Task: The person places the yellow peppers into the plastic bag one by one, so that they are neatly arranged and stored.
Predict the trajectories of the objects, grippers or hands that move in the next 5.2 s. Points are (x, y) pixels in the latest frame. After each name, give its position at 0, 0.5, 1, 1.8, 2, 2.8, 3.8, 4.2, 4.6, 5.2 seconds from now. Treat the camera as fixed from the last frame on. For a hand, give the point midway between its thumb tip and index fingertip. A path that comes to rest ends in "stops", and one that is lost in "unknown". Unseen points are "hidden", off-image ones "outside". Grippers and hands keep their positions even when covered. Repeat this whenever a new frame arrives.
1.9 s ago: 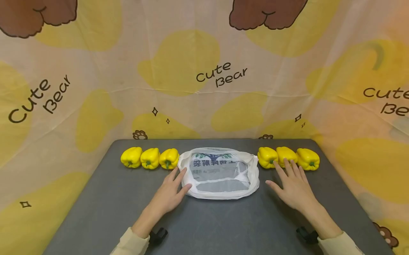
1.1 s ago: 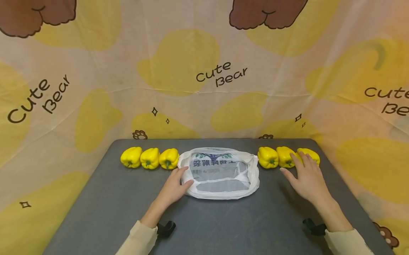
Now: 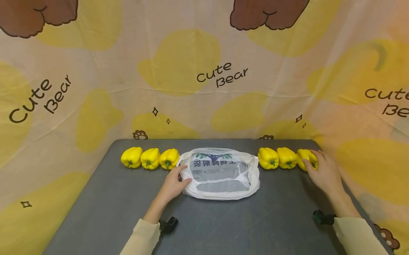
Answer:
yellow bell pepper: (308, 159) (308, 160) (308, 160) (309, 156) (308, 153) (290, 147) (256, 147) (244, 147) (232, 151) (218, 156)
right hand: (307, 155) (308, 153) (306, 154) (308, 151) (308, 149) (290, 144) (254, 144) (241, 144) (228, 149) (214, 152)

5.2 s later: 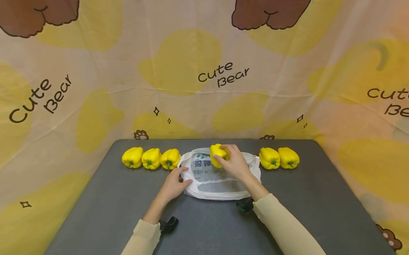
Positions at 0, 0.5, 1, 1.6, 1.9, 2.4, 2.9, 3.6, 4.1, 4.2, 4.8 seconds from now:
yellow bell pepper: (220, 156) (211, 158) (204, 160) stops
right hand: (215, 152) (206, 154) (199, 156) (197, 157) (199, 157) (207, 155) (219, 151) (245, 145) (262, 143) (265, 143) (283, 144)

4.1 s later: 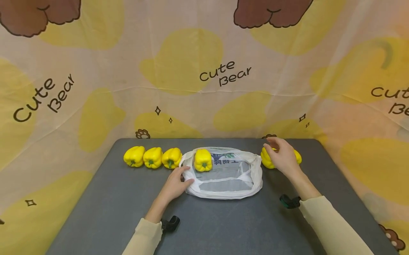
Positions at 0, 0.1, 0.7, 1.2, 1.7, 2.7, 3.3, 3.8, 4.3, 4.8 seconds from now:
yellow bell pepper: (297, 157) (297, 157) (297, 157) (297, 157) (289, 157) (293, 153) (289, 147) (275, 143) (260, 144) (246, 146)
right hand: (264, 142) (267, 143) (285, 144) (293, 147) (289, 152) (292, 150) (288, 144) (276, 140) (260, 141) (245, 144)

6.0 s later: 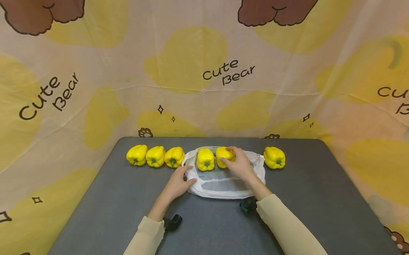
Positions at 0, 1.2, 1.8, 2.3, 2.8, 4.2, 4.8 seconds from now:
right hand: (221, 154) (227, 155) (245, 151) (262, 146) (275, 144) (272, 152) (275, 147)

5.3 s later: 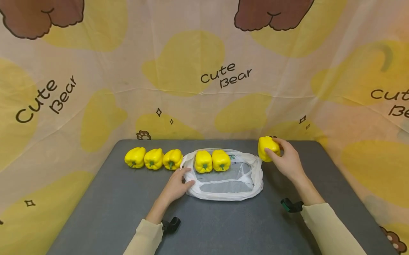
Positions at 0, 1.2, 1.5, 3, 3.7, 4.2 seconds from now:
yellow bell pepper: (268, 149) (243, 152) (242, 155) (238, 160) stops
right hand: (268, 145) (242, 147) (240, 150) (236, 155) (246, 156) (255, 158)

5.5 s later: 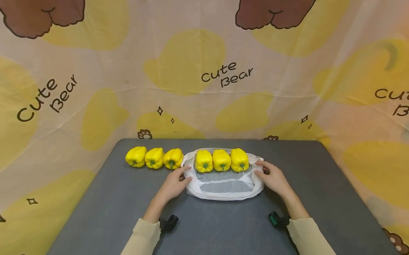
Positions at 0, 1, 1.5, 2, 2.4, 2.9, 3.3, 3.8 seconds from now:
left hand: (188, 173) (179, 172) (160, 160) (142, 149) (135, 147) (131, 150) stops

